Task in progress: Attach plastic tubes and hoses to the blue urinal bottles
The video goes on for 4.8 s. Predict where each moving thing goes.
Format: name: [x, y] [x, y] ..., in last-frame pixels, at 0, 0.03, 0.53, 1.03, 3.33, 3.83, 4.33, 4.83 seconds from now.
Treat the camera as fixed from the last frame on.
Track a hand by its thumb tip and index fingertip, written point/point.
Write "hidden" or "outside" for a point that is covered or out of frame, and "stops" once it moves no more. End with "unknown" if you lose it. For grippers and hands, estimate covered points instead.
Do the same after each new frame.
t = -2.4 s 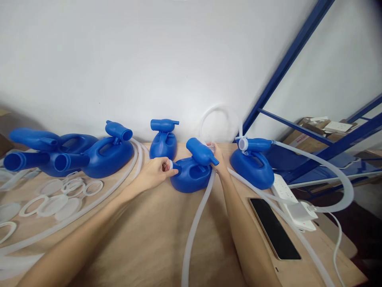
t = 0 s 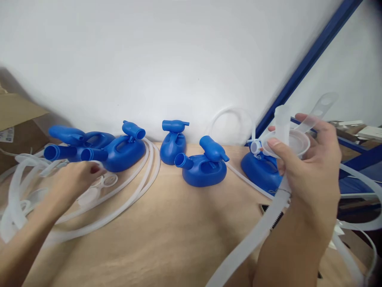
blue urinal bottle: [204, 170] [204, 170] [204, 170] [204, 170] [204, 170] [209, 165] [207, 146] [205, 143]
blue urinal bottle: [261, 171] [261, 171] [261, 171] [261, 171] [262, 173] [282, 168] [271, 185] [218, 198]
translucent corrugated hose with cap: [254, 238] [249, 235] [196, 228] [153, 182] [107, 214] hidden hidden hidden
translucent corrugated hose with cap: [257, 186] [257, 186] [257, 186] [257, 186] [257, 186] [301, 203] outside [317, 221]
blue funnel attachment: [274, 149] [274, 149] [274, 149] [274, 149] [270, 148] [305, 129] [271, 139] [218, 161]
translucent plastic lid: [255, 147] [255, 147] [255, 147] [255, 147] [253, 146] [283, 128] [248, 141] [201, 161]
left hand: [107, 166]/[98, 177] [98, 167]/[90, 178] [184, 284]/[187, 219] [139, 190]/[144, 163] unknown
right hand: [264, 138]/[291, 115] [263, 138]/[291, 114] [202, 168]/[222, 119] [190, 211]/[183, 148] [267, 162]/[272, 166] [290, 151]/[296, 156] [273, 166]/[276, 169] [221, 191]/[239, 190]

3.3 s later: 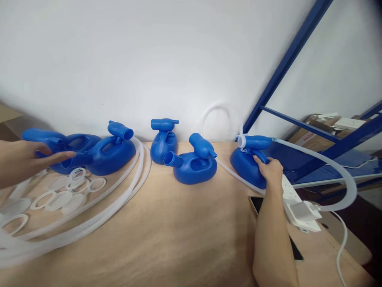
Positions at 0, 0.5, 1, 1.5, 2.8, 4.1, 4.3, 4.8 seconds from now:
blue urinal bottle: [195, 167] [198, 162] [197, 144] [189, 139] stops
blue urinal bottle: [249, 167] [266, 161] [255, 178] [206, 195] [191, 194] stops
translucent corrugated hose with cap: [286, 200] [280, 193] [356, 173] [291, 210] [279, 200] stops
blue funnel attachment: [257, 143] [285, 123] [254, 134] [206, 158] [198, 161] [198, 158] [199, 157] [196, 159]
translucent plastic lid: [241, 141] [266, 123] [234, 137] [190, 159] [178, 167] [164, 172] hidden hidden
white plastic ring: hidden hidden hidden hidden [185, 159] [185, 159] [186, 154] [139, 154]
right hand: [254, 156]/[259, 160] [272, 144]/[278, 149] [256, 160]/[260, 162] [209, 187]/[226, 185] [191, 169]/[195, 153] [191, 166]/[195, 152] [190, 166]/[194, 151] [189, 169]/[190, 151]

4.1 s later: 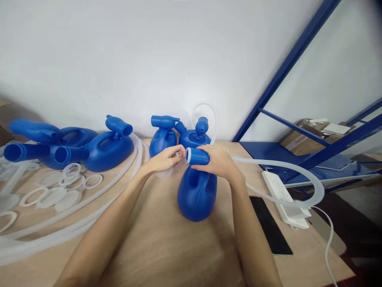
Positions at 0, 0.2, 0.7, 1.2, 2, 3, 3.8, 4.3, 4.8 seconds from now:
translucent corrugated hose with cap: [284, 203] [284, 203] [284, 203] [284, 203] [283, 197] [279, 195] [278, 178] [288, 183] [279, 174]
blue funnel attachment: [199, 157] [200, 156] [197, 158] [199, 158] [183, 158] [168, 153] [183, 150] [184, 147] [173, 138]
white plastic ring: [188, 155] [190, 153] [140, 151] [70, 169] hidden hidden hidden hidden hidden
left hand: [184, 159]/[185, 158] [194, 161]/[186, 162] [145, 162]/[132, 164] [91, 153]/[78, 159] [180, 167]/[187, 146] [169, 163]/[175, 139] [186, 147]/[178, 144] [189, 146]/[179, 137] [174, 131]/[165, 136]
right hand: [192, 165]/[195, 151] [191, 164]/[195, 150] [191, 167]/[191, 149] [203, 167]/[205, 152] [205, 151]/[201, 158] [201, 149]/[200, 147] [204, 148]/[213, 145] [204, 155]/[207, 137] [214, 144]/[227, 155]

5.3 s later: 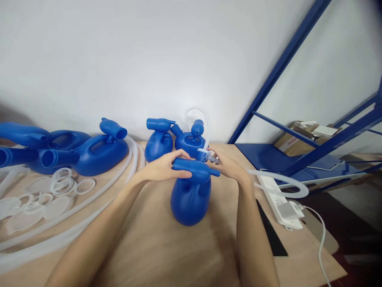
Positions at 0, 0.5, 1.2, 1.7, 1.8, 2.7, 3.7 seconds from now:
blue urinal bottle: [191, 198] [195, 197] [200, 197] [198, 200] [198, 201] [199, 203] [199, 206]
translucent corrugated hose with cap: [284, 193] [267, 183] [247, 171] [243, 170] [243, 170] [241, 167] [232, 158]
blue funnel attachment: [193, 170] [220, 189] [223, 215] [223, 215] [223, 215] [223, 215] [230, 224]
left hand: [192, 174]/[193, 161] [221, 215]/[218, 169] [194, 161]/[198, 148] [193, 157]/[191, 157] [193, 156]/[190, 159] [193, 156]/[189, 160] [183, 158]/[181, 161]

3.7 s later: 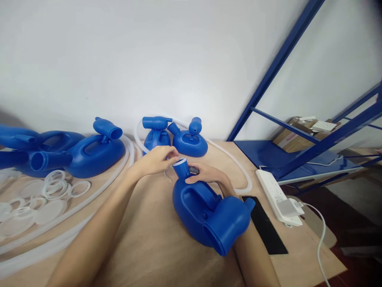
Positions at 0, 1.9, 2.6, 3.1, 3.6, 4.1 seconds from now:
translucent corrugated hose with cap: [230, 156] [227, 154] [222, 145] [211, 128] [246, 81] [257, 149]
blue funnel attachment: [228, 224] [231, 232] [226, 226] stops
white plastic ring: [180, 162] [159, 153] [162, 163] [162, 167] [160, 150] [145, 161]
left hand: [180, 157]/[177, 160] [170, 156]/[153, 157] [163, 166]/[160, 167] [160, 179]/[159, 172] [169, 161]/[163, 155] [150, 152]/[153, 153]
right hand: [184, 182]/[176, 167] [182, 190]/[175, 176] [208, 161]/[206, 159] [230, 140]/[233, 135] [233, 148]/[243, 123] [208, 181]/[206, 150]

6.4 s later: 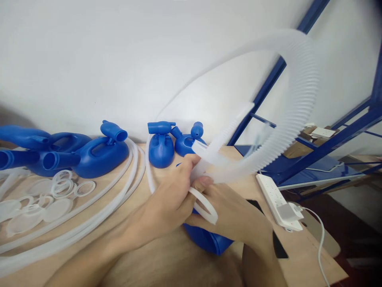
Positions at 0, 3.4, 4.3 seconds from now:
blue urinal bottle: [200, 231] [190, 191] [185, 186]
translucent corrugated hose with cap: [281, 41] [84, 222] hidden
blue funnel attachment: [217, 242] [222, 180] [212, 178]
left hand: [207, 176]/[206, 168] [130, 183]/[132, 161] [159, 177]/[163, 161]
right hand: [180, 209]/[177, 194] [199, 183]/[181, 173] [218, 198]/[202, 161]

